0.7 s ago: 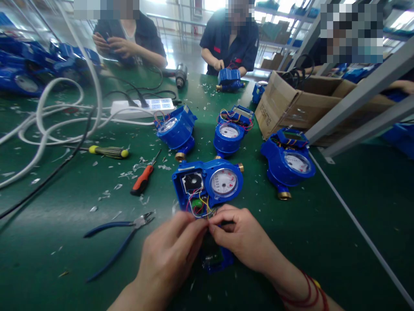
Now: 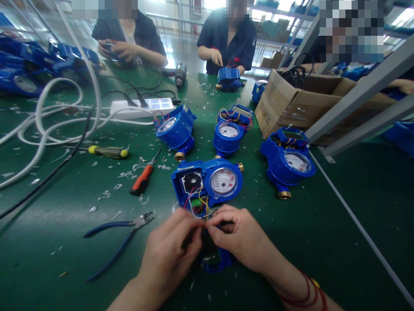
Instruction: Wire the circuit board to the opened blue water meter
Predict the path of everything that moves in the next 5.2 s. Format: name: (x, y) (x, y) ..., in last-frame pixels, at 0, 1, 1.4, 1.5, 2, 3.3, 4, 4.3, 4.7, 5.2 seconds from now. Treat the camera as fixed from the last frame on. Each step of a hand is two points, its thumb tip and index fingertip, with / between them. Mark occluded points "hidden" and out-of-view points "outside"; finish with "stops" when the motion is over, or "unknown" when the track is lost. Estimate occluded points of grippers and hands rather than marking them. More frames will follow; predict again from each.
left hand: (197, 232)/(205, 230) (197, 231)/(198, 239) (197, 231)/(198, 241) (197, 231)/(197, 241) (197, 230)/(195, 245) (198, 232)/(203, 231) stops

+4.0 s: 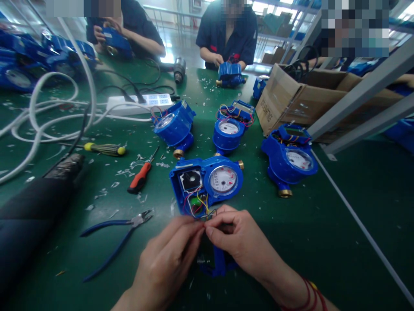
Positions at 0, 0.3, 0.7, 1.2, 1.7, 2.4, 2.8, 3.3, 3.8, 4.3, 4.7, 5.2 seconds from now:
thin red and black wires: (204, 223) (204, 223) (202, 224) (202, 225) (199, 226) (200, 228) (198, 228) (201, 230) (201, 231) (200, 231) (203, 231) (201, 227)
left hand: (197, 233)/(204, 228) (198, 232)/(204, 229) (197, 231)/(203, 229) (197, 232)/(202, 230) (190, 228)/(197, 227) (196, 235)/(198, 238) (186, 230)/(190, 231) (194, 237)/(201, 238) (193, 237)/(197, 240) (175, 233)/(178, 230) (190, 238)/(201, 234) (190, 239)/(200, 233)

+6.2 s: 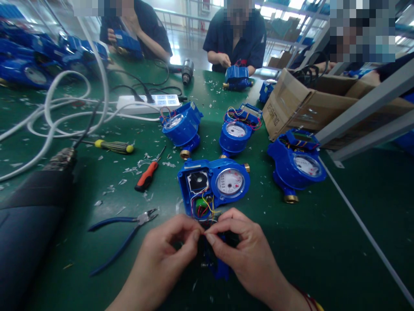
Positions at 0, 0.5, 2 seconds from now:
left hand: (200, 231)/(201, 240) (194, 235)/(199, 239) (194, 237)/(203, 235)

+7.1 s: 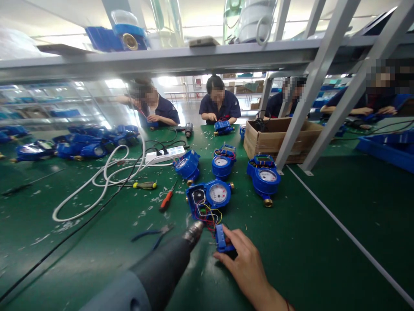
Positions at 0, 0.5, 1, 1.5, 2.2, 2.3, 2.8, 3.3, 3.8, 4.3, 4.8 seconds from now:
circuit board with LCD in blue cover: (223, 241) (224, 238) (223, 237) (222, 230) (217, 231) (218, 232) (217, 231) (216, 232) (215, 232) (218, 229) (219, 229)
right hand: (219, 255)/(221, 228) (225, 246)/(225, 222) (228, 243)/(222, 220) (228, 238)/(221, 217) (213, 222)/(209, 220) (212, 222)/(209, 221) (212, 222)/(209, 222) (215, 222)/(210, 221) stops

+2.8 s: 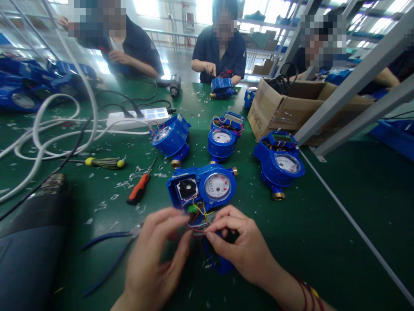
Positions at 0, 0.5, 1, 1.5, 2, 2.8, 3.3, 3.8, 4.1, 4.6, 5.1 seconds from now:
left hand: (186, 238)/(192, 227) (198, 246)/(203, 235) (200, 243)/(205, 235) (199, 242)/(203, 238) (193, 240)/(194, 239) (190, 248)/(196, 243) (193, 240)/(197, 231) (188, 240)/(198, 232) (185, 240)/(199, 230) (195, 245)/(202, 235) (198, 243)/(204, 238)

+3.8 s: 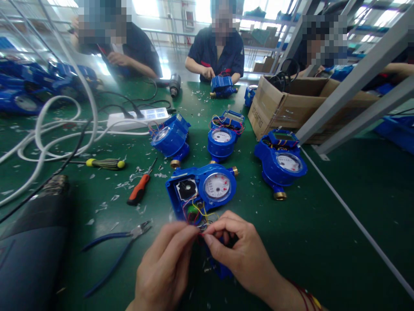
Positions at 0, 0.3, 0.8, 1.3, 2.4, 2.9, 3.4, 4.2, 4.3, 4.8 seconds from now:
circuit board with LCD in blue cover: (215, 262) (215, 262) (215, 262) (215, 264) (215, 257) (214, 260) (217, 254) (223, 253) (224, 254) (228, 252)
thin red and black wires: (201, 233) (202, 232) (203, 231) (203, 232) (202, 235) (207, 239) (196, 233) (194, 250) stops
left hand: (187, 241)/(198, 233) (185, 241)/(198, 232) (195, 246)/(201, 236) (197, 244)/(203, 239) (182, 237)/(186, 244) (196, 244)/(203, 243) (163, 219)/(165, 217) (189, 251)/(191, 255) (188, 249)/(190, 252) (189, 253)/(191, 254)
right hand: (207, 237)/(204, 239) (208, 238)/(204, 238) (209, 237)/(205, 238) (209, 239)/(203, 242) (212, 244)/(208, 245) (214, 245)/(211, 245) (214, 271)/(216, 228) (233, 243)/(220, 228) (234, 241)/(221, 229) (235, 233)/(225, 228)

